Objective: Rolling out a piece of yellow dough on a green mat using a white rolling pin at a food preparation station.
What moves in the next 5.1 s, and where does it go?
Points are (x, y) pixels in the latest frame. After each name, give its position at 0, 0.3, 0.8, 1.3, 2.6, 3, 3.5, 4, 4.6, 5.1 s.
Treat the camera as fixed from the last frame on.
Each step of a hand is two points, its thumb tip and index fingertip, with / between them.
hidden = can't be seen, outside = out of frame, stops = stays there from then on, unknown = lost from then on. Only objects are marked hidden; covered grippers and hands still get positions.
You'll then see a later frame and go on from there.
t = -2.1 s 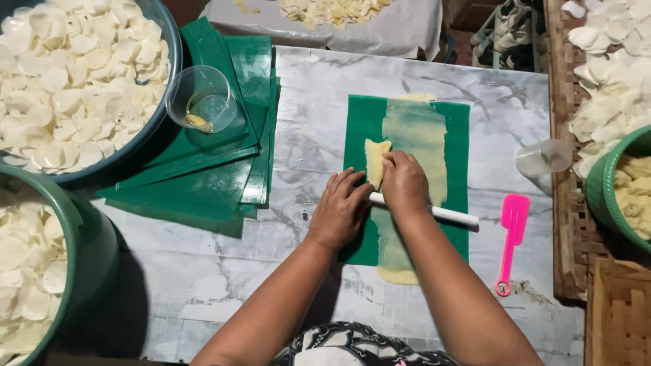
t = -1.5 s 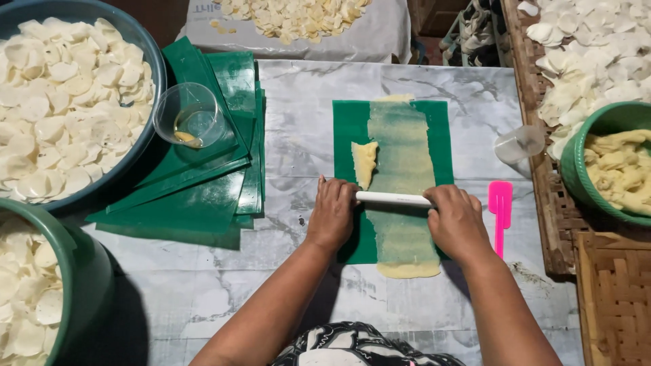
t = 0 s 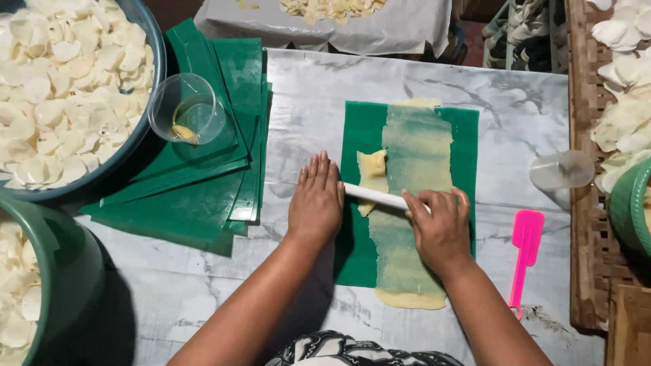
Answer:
white rolling pin: (382, 198) (383, 184) (375, 188) (377, 193) (384, 182) (381, 174) (384, 190) (383, 229) (382, 158) (383, 150)
left hand: (343, 185)/(334, 162) (345, 161)/(332, 138) (343, 170)/(328, 146) (348, 182)/(335, 155) (354, 182)/(341, 148) (349, 155)/(338, 128) (351, 150)/(337, 122) (330, 221)/(341, 209) (347, 140)/(343, 138) (356, 124)/(343, 97)
right hand: (406, 213)/(404, 196) (396, 171)/(418, 141) (389, 173)/(410, 143) (393, 190)/(415, 158) (395, 190)/(416, 157) (397, 163)/(417, 134) (407, 154)/(433, 129) (416, 240)/(406, 222) (409, 152)/(410, 144) (404, 135)/(426, 107)

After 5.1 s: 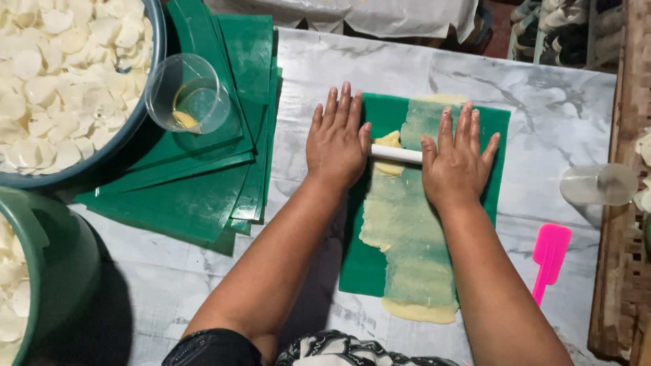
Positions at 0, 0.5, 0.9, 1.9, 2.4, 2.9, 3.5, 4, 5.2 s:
white rolling pin: (399, 155) (398, 161) (407, 187) (396, 193) (397, 221) (401, 232) (406, 232) (407, 233) (392, 188)
left hand: (371, 126)/(359, 95) (368, 136)/(359, 107) (365, 176)/(357, 147) (362, 159)/(353, 131) (352, 218)/(347, 185) (361, 213)/(360, 181) (359, 208)/(358, 172) (359, 208)/(357, 172) (359, 121)/(344, 90)
right hand: (423, 140)/(449, 110) (421, 150)/(446, 120) (423, 191)/(444, 162) (410, 168)/(427, 139) (406, 228)/(429, 196) (417, 216)/(428, 190) (385, 177)/(391, 174) (444, 189)/(453, 176) (421, 158)/(447, 128)

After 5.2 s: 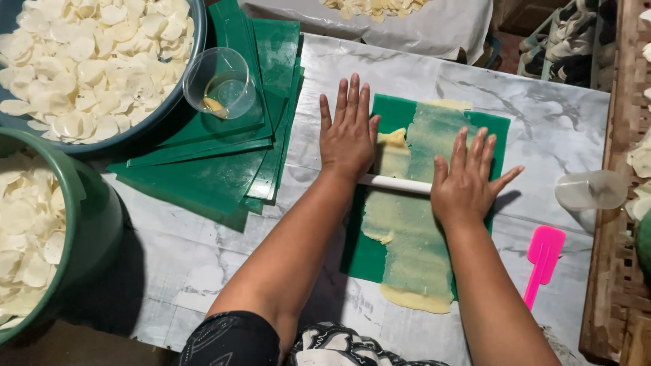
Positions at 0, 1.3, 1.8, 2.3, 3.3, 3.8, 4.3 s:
white rolling pin: (407, 185) (411, 203) (420, 252) stops
left hand: (379, 116)/(367, 85) (377, 158)/(364, 125) (365, 247)/(370, 217) (360, 245)/(366, 222) stops
right hand: (438, 157)/(466, 129) (435, 171)/(456, 145) (425, 270)/(443, 240) outside outside outside outside

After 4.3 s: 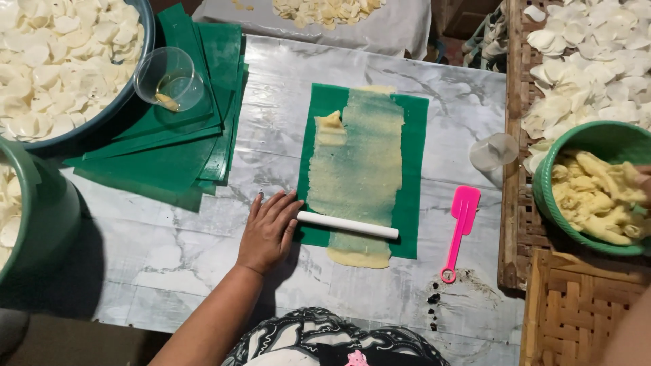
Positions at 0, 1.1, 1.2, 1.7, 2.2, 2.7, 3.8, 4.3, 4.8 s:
white rolling pin: (347, 225) (349, 228) (349, 228) (352, 231) (358, 238) (345, 198) (342, 187) (345, 182) (346, 171)
lump of yellow dough: hidden hidden (514, 170) (307, 178) (305, 187) (301, 167) stops
left hand: (294, 221)/(302, 202) (300, 223)/(306, 204) (301, 224)/(306, 205) (314, 220)/(306, 191) (329, 206)/(323, 180) (307, 192)/(303, 185) (306, 164)/(300, 138) (310, 161)/(305, 136) (313, 138)/(306, 113)

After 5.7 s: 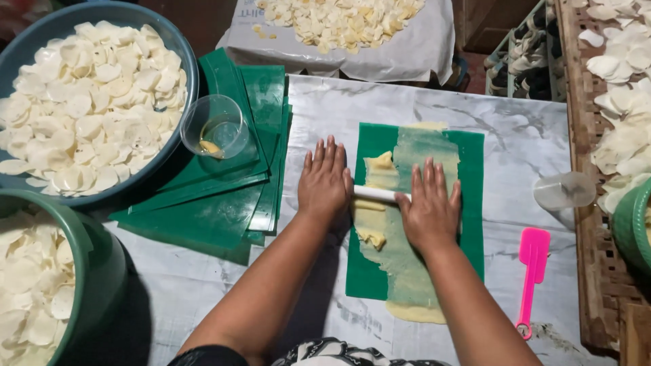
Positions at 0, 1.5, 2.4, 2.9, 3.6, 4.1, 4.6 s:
white rolling pin: (384, 195) (382, 197) (380, 235) (381, 209) (381, 246) (380, 244) (378, 223)
left hand: (349, 173)/(341, 146) (347, 168)/(336, 142) (345, 203)/(337, 173) (344, 159)/(332, 133) (338, 216)/(335, 189) (342, 218)/(335, 190) (346, 197)/(337, 168)
right hand: (396, 198)/(416, 169) (400, 180)/(420, 155) (401, 218)/(417, 193) (399, 179)/(419, 151) (402, 258)/(402, 231) (392, 250)/(411, 218) (392, 209)/(408, 180)

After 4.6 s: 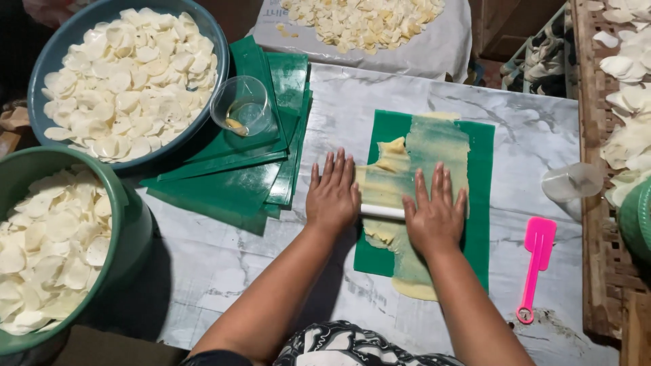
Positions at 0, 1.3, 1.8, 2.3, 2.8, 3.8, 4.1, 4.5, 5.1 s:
white rolling pin: (389, 211) (392, 207) (401, 247) (394, 205) (396, 200) (391, 254) (391, 225) (386, 241) (392, 257)
left hand: (359, 184)/(352, 157) (355, 190)/(349, 164) (350, 245)/(348, 216) (363, 170)/(353, 144) (362, 160)/(351, 135) (354, 239)/(348, 209) (362, 191)/(352, 165) (359, 225)/(351, 195) (358, 249)/(351, 216)
right hand: (404, 199)/(420, 172) (417, 204)/(430, 180) (413, 271)/(431, 242) (412, 191)/(440, 166) (411, 181)/(428, 155) (400, 271)/(421, 238) (404, 211)/(424, 185) (401, 244)/(421, 215) (404, 268)/(420, 235)

